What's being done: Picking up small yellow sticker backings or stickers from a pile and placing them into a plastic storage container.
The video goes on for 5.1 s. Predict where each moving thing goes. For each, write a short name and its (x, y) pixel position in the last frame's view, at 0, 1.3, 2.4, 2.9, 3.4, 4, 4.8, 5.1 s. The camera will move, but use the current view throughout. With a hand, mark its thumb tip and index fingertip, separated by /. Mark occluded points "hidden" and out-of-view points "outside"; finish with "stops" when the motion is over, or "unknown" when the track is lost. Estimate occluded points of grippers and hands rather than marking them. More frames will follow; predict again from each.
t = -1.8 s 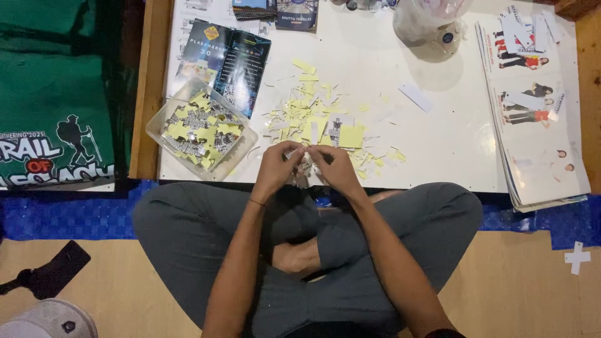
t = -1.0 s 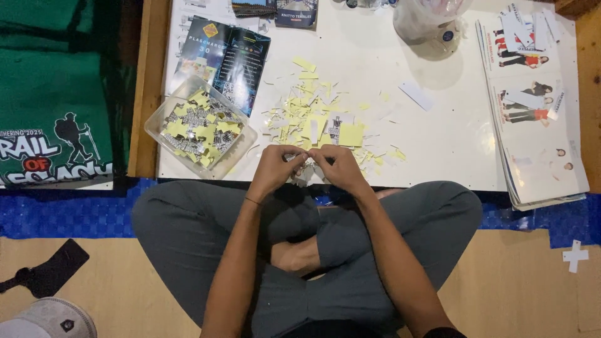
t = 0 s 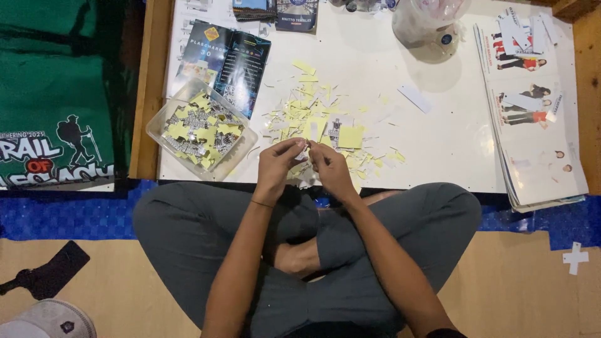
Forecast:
black-and-white printed sticker: (304, 153) (307, 154) (304, 146) (294, 140) (298, 143) (298, 142) (308, 140) (301, 137)
small dark snips: hidden hidden (328, 147) (316, 162) (328, 160) stops
left hand: (305, 142)/(301, 139) (310, 143)/(307, 140) (314, 147)/(306, 142) (299, 141)/(302, 148) (303, 144)/(306, 151) (303, 145)/(307, 152) (311, 145)/(309, 146) (305, 144)/(304, 145)
right hand: (312, 145)/(307, 160) (318, 146)/(308, 144) (322, 145)/(316, 149) (317, 148)/(310, 160) (308, 145)/(308, 162) (308, 144)/(313, 167) (312, 146)/(311, 150) (308, 150)/(306, 149)

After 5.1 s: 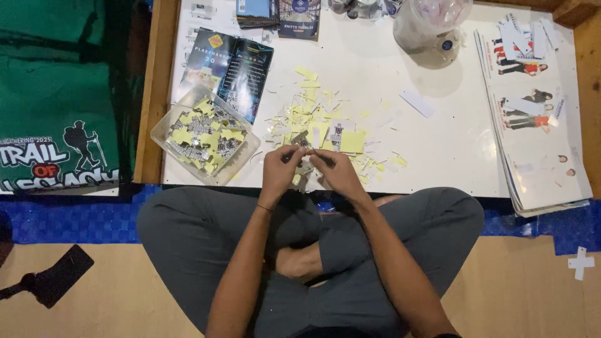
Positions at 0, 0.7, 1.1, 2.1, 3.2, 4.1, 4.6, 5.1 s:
black-and-white printed sticker: (300, 141) (301, 143) (302, 144) (309, 156) (304, 144) (302, 143) (310, 144) (309, 144)
right hand: (307, 154)/(306, 152) (314, 155)/(308, 163) (313, 156)/(308, 162) (311, 162)/(313, 161) (309, 151)/(315, 176) (312, 149)/(310, 168) (314, 149)/(315, 154) (307, 153)/(309, 170)

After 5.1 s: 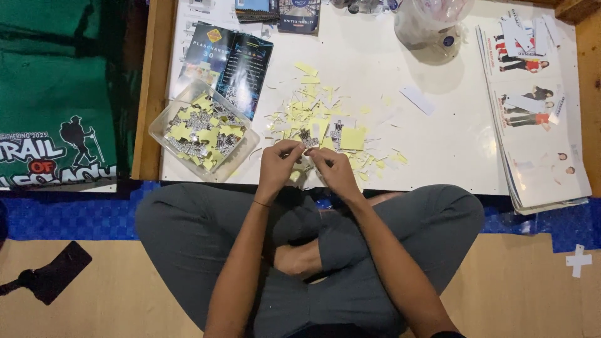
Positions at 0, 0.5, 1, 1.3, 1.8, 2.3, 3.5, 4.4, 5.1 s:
right hand: (307, 149)/(308, 166) (313, 150)/(319, 173) (311, 148)/(318, 174) (311, 146)/(317, 173) (317, 148)/(318, 170) (314, 143)/(312, 168) (318, 146)/(316, 172) (313, 144)/(309, 163) (315, 146)/(307, 155)

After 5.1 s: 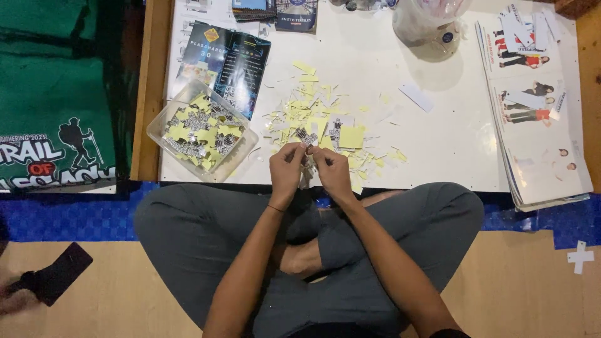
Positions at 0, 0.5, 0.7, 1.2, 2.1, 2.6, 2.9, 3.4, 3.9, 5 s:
right hand: (313, 146)/(306, 155) (313, 144)/(309, 162) (321, 146)/(316, 164) (313, 146)/(310, 150) (311, 150)/(311, 169) (310, 146)/(311, 167) (311, 145)/(310, 151) (309, 149)/(310, 151) (310, 153)/(304, 150) (308, 150)/(312, 169)

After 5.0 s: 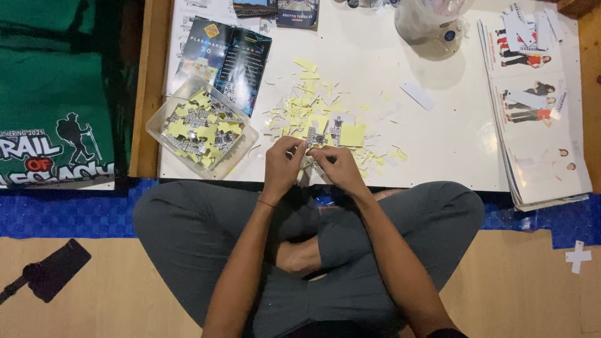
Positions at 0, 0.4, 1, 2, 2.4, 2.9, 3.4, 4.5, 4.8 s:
black-and-white printed sticker: (315, 138) (316, 139) (315, 139) (308, 144) (296, 141) (300, 141) (297, 139) (299, 139) (303, 141)
small dark snips: (328, 159) (327, 159) (339, 150) (333, 153) (331, 154) (319, 159) (317, 159) (329, 158) (331, 154)
right hand: (308, 147)/(312, 166) (308, 152)/(305, 156) (320, 144)/(322, 141) (315, 146)/(314, 148) (315, 141)/(311, 154) (319, 139)/(315, 164) (315, 145)/(314, 166) (311, 143)/(309, 158) (313, 145)/(314, 143)

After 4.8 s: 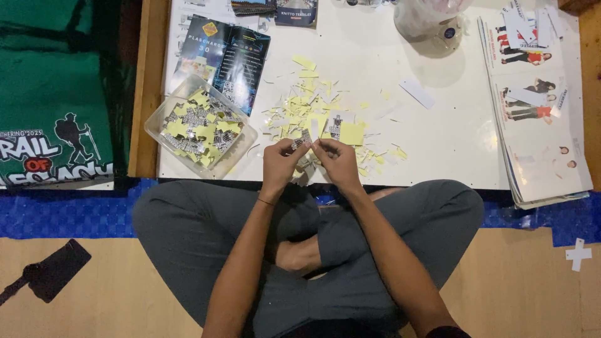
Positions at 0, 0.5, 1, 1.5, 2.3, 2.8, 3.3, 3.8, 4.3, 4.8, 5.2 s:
black-and-white printed sticker: (301, 140) (304, 137) (299, 135) (300, 135) (299, 133) (307, 136) (309, 137) (282, 120) (218, 100) hidden hidden
small dark snips: (330, 152) (325, 160) (326, 156) (327, 156) (325, 155) (332, 150) (338, 147) (348, 143) (391, 146) (372, 132) hidden
left hand: (306, 143)/(301, 149) (303, 141)/(300, 150) (301, 142)/(299, 144) (301, 142)/(299, 152) (298, 141)/(298, 146) (308, 138)/(305, 134) (310, 142)/(308, 141) (278, 128)/(274, 124) (215, 103)/(212, 97) (278, 130)/(280, 125) (294, 140)/(297, 134)
right hand: (311, 144)/(312, 141) (317, 143)/(313, 147) (311, 145)/(311, 165) (311, 146)/(308, 162) (317, 143)/(306, 156) (314, 143)/(314, 143) (321, 135)/(320, 135) (335, 137)/(332, 137) (377, 139)/(372, 139) (355, 137)/(354, 130) (324, 159)/(322, 134)

